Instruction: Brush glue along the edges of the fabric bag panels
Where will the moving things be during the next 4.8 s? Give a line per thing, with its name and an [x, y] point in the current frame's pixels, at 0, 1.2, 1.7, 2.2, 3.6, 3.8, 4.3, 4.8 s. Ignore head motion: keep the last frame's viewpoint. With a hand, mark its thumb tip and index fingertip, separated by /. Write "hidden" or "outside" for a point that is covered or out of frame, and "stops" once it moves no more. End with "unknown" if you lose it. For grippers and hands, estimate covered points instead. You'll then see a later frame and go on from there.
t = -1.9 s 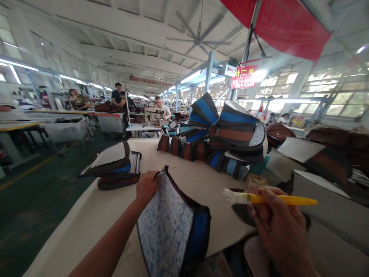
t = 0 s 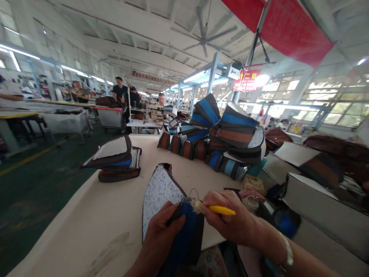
yellow-handled glue brush: [213, 209] [255, 181] hidden hidden [222, 197] [227, 194] [249, 180] [197, 187]
fabric bag with blue patterned lining: [172, 217] [176, 201] [177, 199] [178, 197] [180, 201] [180, 200] [176, 209] [150, 224]
left hand: [185, 216]/[189, 216] [186, 214]/[189, 207] unknown
right hand: [206, 206]/[210, 213] [250, 179]/[254, 182] unknown

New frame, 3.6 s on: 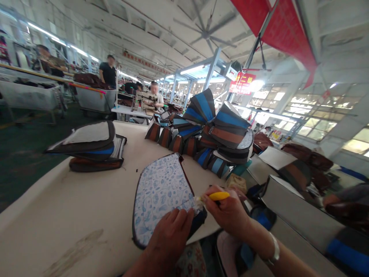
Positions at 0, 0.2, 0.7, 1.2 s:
yellow-handled glue brush: [212, 198] [219, 195] [244, 183] [191, 189]
fabric bag with blue patterned lining: [166, 200] [166, 200] [162, 210] [128, 227]
left hand: [186, 222]/[193, 212] [186, 223]/[194, 212] [166, 206]/[171, 201] [100, 223]/[108, 210]
right hand: [208, 194]/[209, 198] [207, 193]/[207, 198] [235, 176]/[232, 183] [177, 186]/[175, 191]

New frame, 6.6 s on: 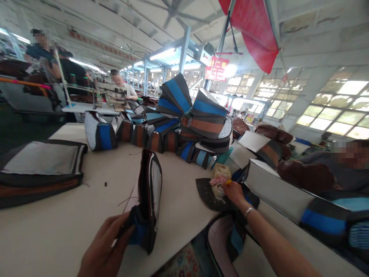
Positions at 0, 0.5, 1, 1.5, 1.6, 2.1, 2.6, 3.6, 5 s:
yellow-handled glue brush: [227, 183] [232, 182] [224, 188] [197, 210] [189, 214] [193, 232] [228, 223] [190, 220] outside
fabric bag with pink lining: [144, 202] [144, 214] [138, 223] [152, 224] [152, 225] [155, 223] [154, 225] [151, 229] outside
left hand: [132, 228]/[133, 216] [136, 245]/[140, 234] [139, 236]/[147, 227] [160, 227]/[168, 222] [160, 225]/[170, 218] [164, 222]/[171, 219] [164, 226]/[171, 219] [174, 244]/[179, 232] outside

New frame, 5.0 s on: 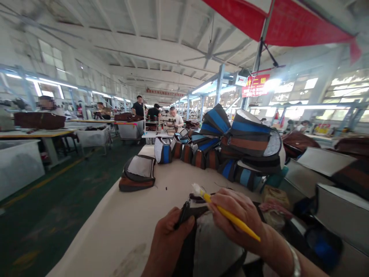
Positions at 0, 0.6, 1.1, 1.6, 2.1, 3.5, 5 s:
yellow-handled glue brush: [225, 212] [232, 210] [283, 217] [271, 223] [248, 223] [257, 213] [216, 225]
fabric bag with pink lining: [206, 239] [201, 232] [186, 224] [186, 216] [191, 221] [189, 225] [172, 233]
left hand: [194, 217]/[194, 227] [182, 209]/[181, 216] [162, 205]/[158, 199] [208, 223]/[209, 215] [206, 227]/[209, 220] [204, 233]/[209, 228] [167, 267]/[155, 244]
right hand: [216, 210]/[212, 211] [219, 204]/[216, 204] [266, 207]/[264, 205] [255, 218]/[253, 217] [240, 217]/[236, 218] [240, 207]/[240, 212] [213, 218]/[213, 221]

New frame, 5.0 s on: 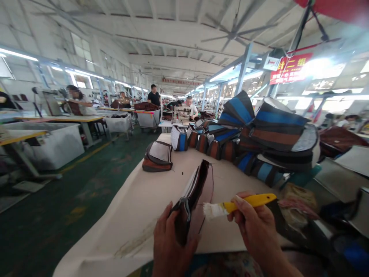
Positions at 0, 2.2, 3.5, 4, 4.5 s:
yellow-handled glue brush: [239, 204] hidden hidden [356, 238] outside
fabric bag with pink lining: [193, 206] [194, 148] [190, 151] stops
fabric bag with light blue lining: [158, 156] [158, 156] [153, 158] [172, 170] [206, 192]
left hand: [189, 231]/[179, 212] [189, 164]/[186, 153] [165, 165]/[163, 162] unknown

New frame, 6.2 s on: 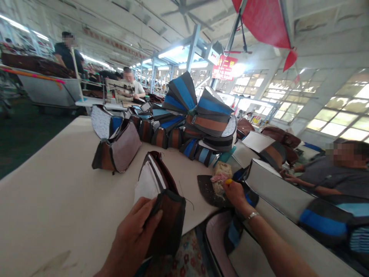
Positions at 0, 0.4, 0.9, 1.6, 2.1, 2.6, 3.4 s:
yellow-handled glue brush: [227, 182] [228, 179] [214, 192] [215, 210] [236, 212] [236, 192] [220, 201]
fabric bag with light blue lining: [160, 202] [156, 208] [164, 216] [169, 218] [171, 219] [168, 226] [158, 225]
left hand: [163, 211]/[165, 213] [161, 204]/[165, 207] [178, 204]/[179, 212] [180, 204]/[183, 209] [179, 203]/[181, 210] [181, 212]/[184, 216] [186, 234]/[192, 230]
right hand: [222, 183]/[225, 183] [224, 177]/[227, 179] [201, 189]/[200, 193] [208, 206]/[205, 208] [225, 207]/[223, 209] [223, 186]/[219, 188] [207, 203]/[210, 209]

